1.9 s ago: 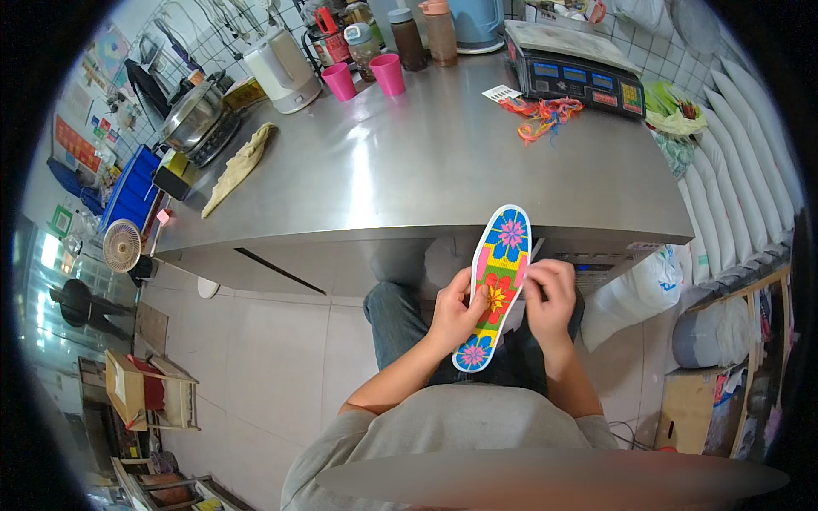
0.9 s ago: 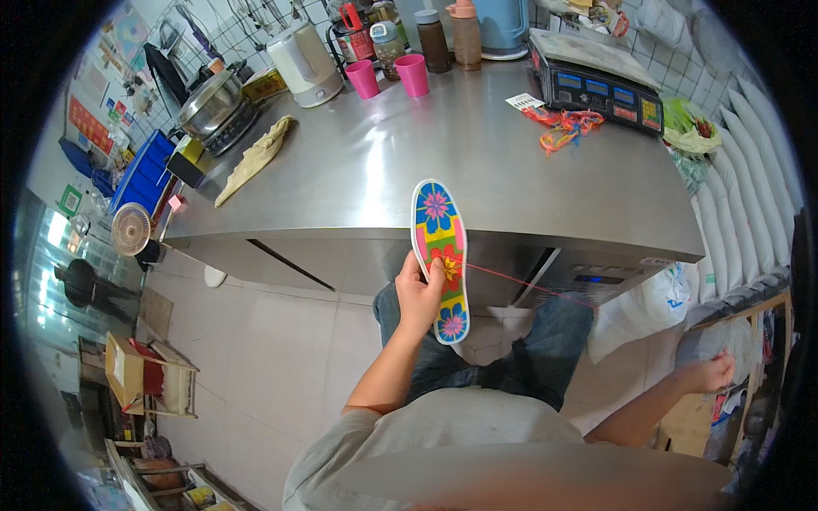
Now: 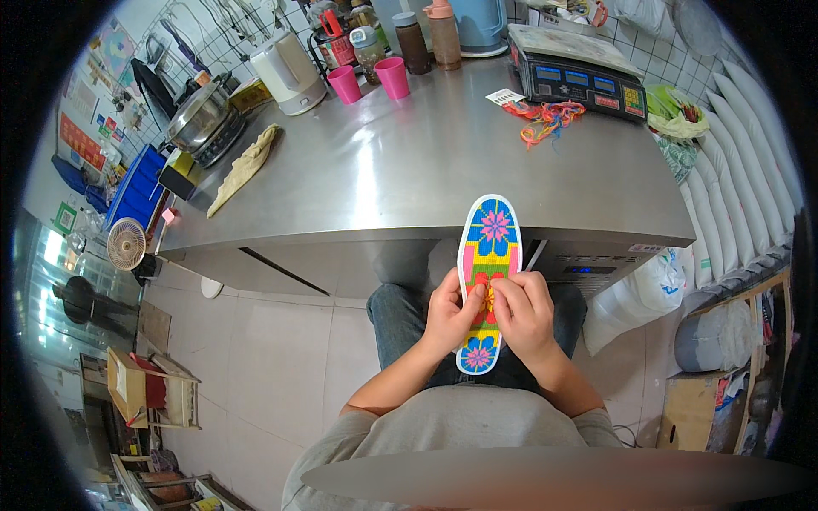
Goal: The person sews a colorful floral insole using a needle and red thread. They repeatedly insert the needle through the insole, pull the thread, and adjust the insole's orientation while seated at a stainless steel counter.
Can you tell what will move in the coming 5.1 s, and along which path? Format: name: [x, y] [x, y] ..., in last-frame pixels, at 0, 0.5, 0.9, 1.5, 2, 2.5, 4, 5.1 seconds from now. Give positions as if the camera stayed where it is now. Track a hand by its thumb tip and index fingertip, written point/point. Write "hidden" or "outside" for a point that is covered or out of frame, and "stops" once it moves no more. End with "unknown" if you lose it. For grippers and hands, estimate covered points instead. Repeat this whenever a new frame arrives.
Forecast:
colorful floral insole: [487, 284] [489, 284] [490, 285] [489, 285] [494, 280] [484, 280] [456, 287] [496, 286]
needle with red thread: [492, 284] [493, 284] [493, 285] hidden hidden [555, 265] hidden hidden
left hand: [484, 285]/[484, 274] [486, 287]/[479, 263] [485, 287]/[481, 265] [484, 284]/[479, 261] [481, 280]/[482, 256] [470, 280]/[474, 255] [463, 271]/[508, 267] [485, 276]/[485, 254]
right hand: [498, 291]/[499, 282] [499, 291]/[500, 281] [498, 292]/[500, 281] [492, 285]/[492, 276] [510, 272]/[503, 269] [598, 263]/[597, 267] unknown

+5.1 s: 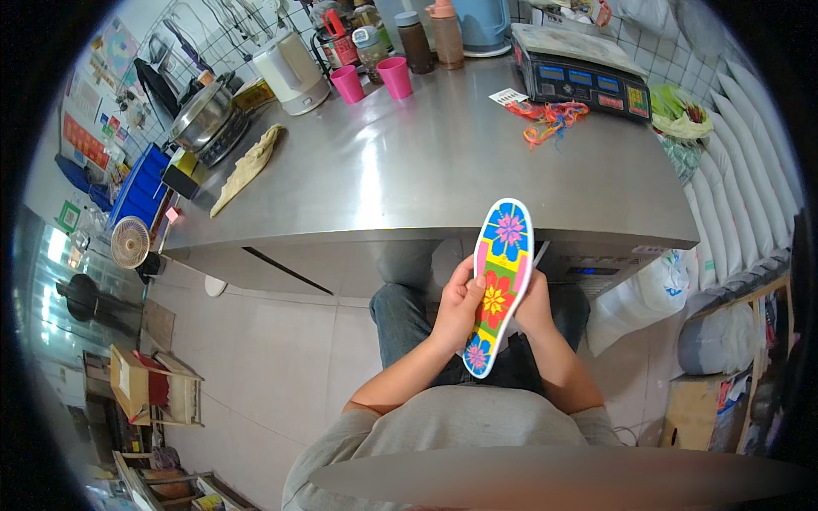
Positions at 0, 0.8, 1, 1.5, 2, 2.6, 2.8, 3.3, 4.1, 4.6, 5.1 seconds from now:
colorful floral insole: [497, 287] [496, 292] [465, 278] [455, 272] [488, 289] [488, 289] [489, 287] [498, 286] [489, 286] [475, 275] [484, 280]
needle with red thread: hidden [495, 285] [577, 277] [561, 283] [495, 282] [495, 282] [510, 279] [539, 273] [569, 267] [575, 298] [546, 295]
left hand: [486, 278]/[487, 255] [492, 289]/[495, 275] [463, 274]/[465, 260] [452, 270]/[453, 256] [484, 289]/[489, 278] [485, 289]/[483, 269] [486, 292]/[478, 266] [488, 290]/[485, 265] [476, 287]/[476, 259] [463, 275]/[459, 251] [472, 281]/[469, 255]
right hand: [498, 276]/[497, 264] [510, 283]/[514, 281] [677, 308]/[676, 305] [671, 292]/[670, 287] [504, 291]/[502, 280] [502, 296]/[500, 283] [492, 297]/[493, 278] [501, 281]/[546, 242] [629, 270]/[626, 266] [657, 303]/[657, 304] [507, 274]/[507, 268]

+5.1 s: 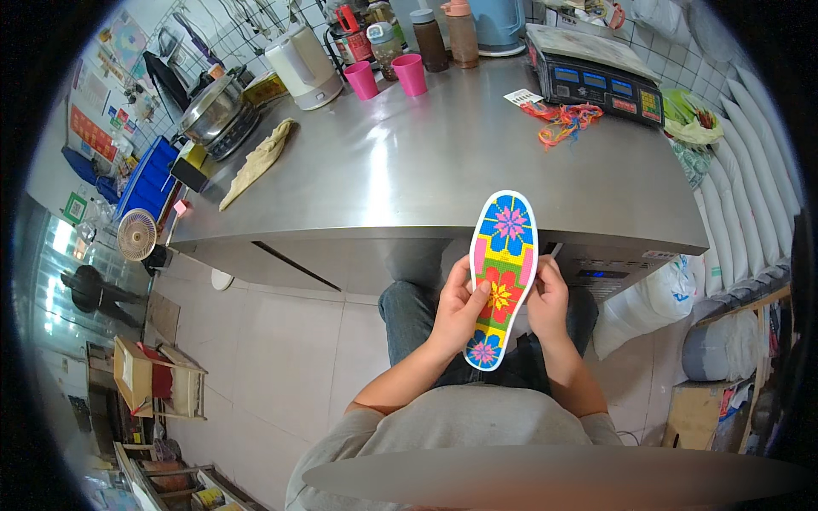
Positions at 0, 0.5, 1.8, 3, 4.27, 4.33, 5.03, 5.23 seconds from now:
colorful floral insole: [500, 281] [471, 290] [487, 295] [479, 274] [494, 291] [487, 288] [440, 282] [422, 282]
needle with red thread: [557, 297] [496, 289] [502, 289] [557, 284] [527, 258] [531, 257] [518, 278] [520, 285]
left hand: [488, 282]/[485, 256] [472, 272]/[518, 269] [485, 283]/[506, 270] [475, 273]/[478, 258] [488, 284]/[500, 276] [478, 281]/[492, 274] [427, 275]/[445, 277] [403, 266]/[419, 257]
right hand: [521, 276]/[522, 270] [509, 293]/[507, 286] [512, 298]/[508, 287] [642, 314]/[642, 312] [516, 285]/[519, 276] [519, 282]/[522, 275] [539, 284]/[544, 287] [562, 291]/[564, 296]

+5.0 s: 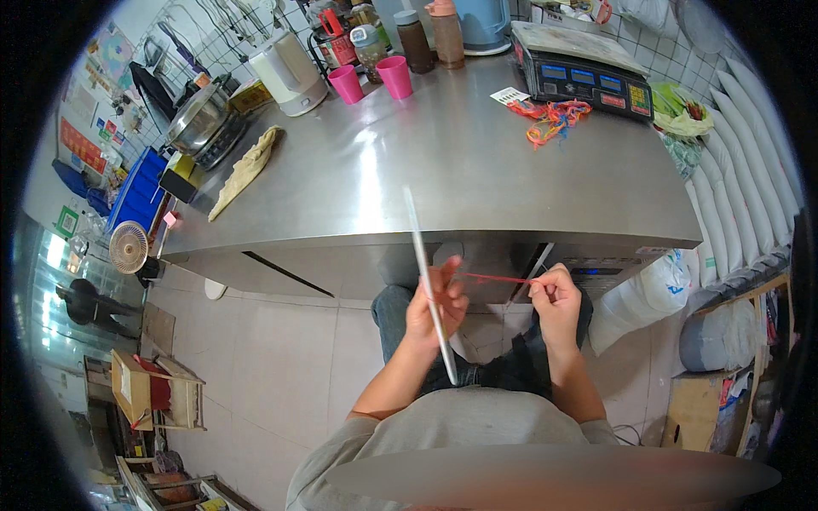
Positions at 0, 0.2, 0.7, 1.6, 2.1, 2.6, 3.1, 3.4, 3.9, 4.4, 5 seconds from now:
colorful floral insole: [429, 287] [411, 288] [382, 258] [482, 283] [484, 284] [485, 285] [484, 285] [484, 284] [480, 281] [498, 236] [502, 245]
needle with red thread: [509, 280] [512, 287] [528, 276] [493, 283] [495, 285] [494, 285] [493, 286] hidden hidden hidden hidden
left hand: [416, 281]/[434, 283] [392, 273]/[408, 263] [376, 259]/[380, 254] [473, 284]/[480, 271] [475, 287]/[481, 279] [477, 286]/[482, 275] [477, 286]/[478, 274] [476, 286]/[478, 274] [478, 287]/[468, 260] [490, 233]/[488, 216] [482, 244]/[486, 226]
right hand: [530, 285]/[536, 288] [554, 291]/[557, 296] [727, 338]/[720, 345] [501, 296]/[502, 282] stops

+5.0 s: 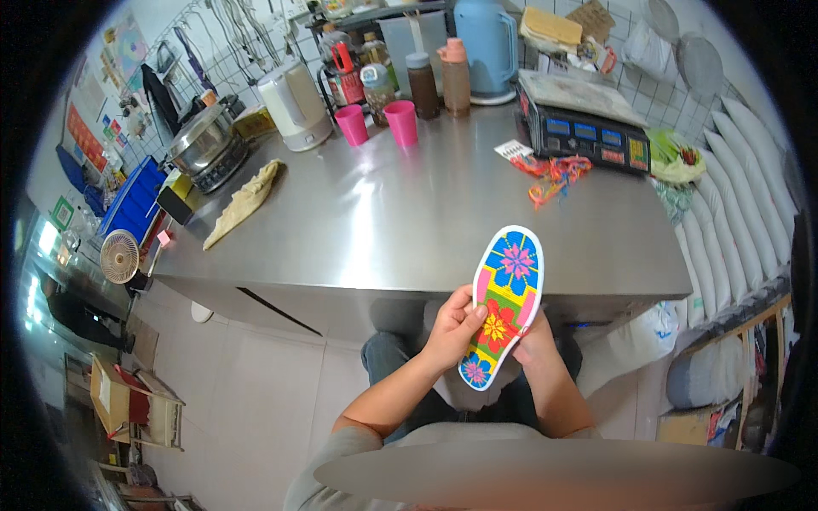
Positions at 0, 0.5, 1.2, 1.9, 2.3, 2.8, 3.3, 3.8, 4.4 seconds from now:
colorful floral insole: [501, 308] [497, 339] [473, 348] [459, 365] [459, 364] [459, 363] [507, 364] [509, 368] [462, 360]
needle with red thread: hidden [551, 319] [577, 364] [484, 365] [481, 365] [484, 367] hidden hidden [484, 355]
left hand: [482, 307]/[487, 288] [477, 337]/[481, 322] [460, 342]/[462, 332] [478, 344]/[478, 388] [481, 343]/[465, 398] [456, 343]/[509, 340] [492, 357]/[491, 333] [494, 364]/[495, 338] [461, 339]/[504, 334]
right hand: [515, 296]/[501, 287] [588, 314]/[583, 315] [657, 380]/[653, 379] [500, 375]/[499, 368] [495, 377]/[494, 364] [494, 381]/[494, 370] [511, 342]/[502, 330] [521, 337]/[500, 326] [498, 364]/[498, 358]

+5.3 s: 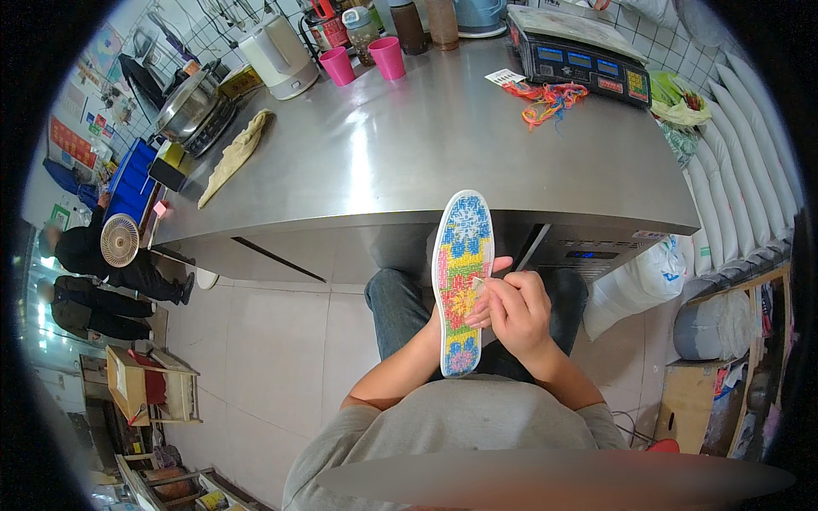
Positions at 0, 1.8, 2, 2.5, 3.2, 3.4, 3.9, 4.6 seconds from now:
colorful floral insole: [461, 284] [492, 281] [494, 285] [446, 263] [485, 274] [487, 275] [485, 277] [503, 282]
needle with red thread: [483, 281] hidden [495, 277] [575, 265] [494, 278] [494, 275] hidden hidden
left hand: [453, 258]/[506, 260] [494, 283]/[495, 268] [494, 288]/[494, 278] [443, 260]/[444, 249] [483, 276]/[482, 258] [485, 279]/[485, 262] [485, 283]/[475, 261] [494, 285]/[493, 260]
right hand: [493, 293]/[492, 283] [525, 266]/[528, 251] [502, 278]/[504, 275] [724, 315]/[718, 314] [502, 290]/[502, 279] [500, 289]/[501, 275] [494, 289]/[493, 277] [511, 267]/[498, 263]

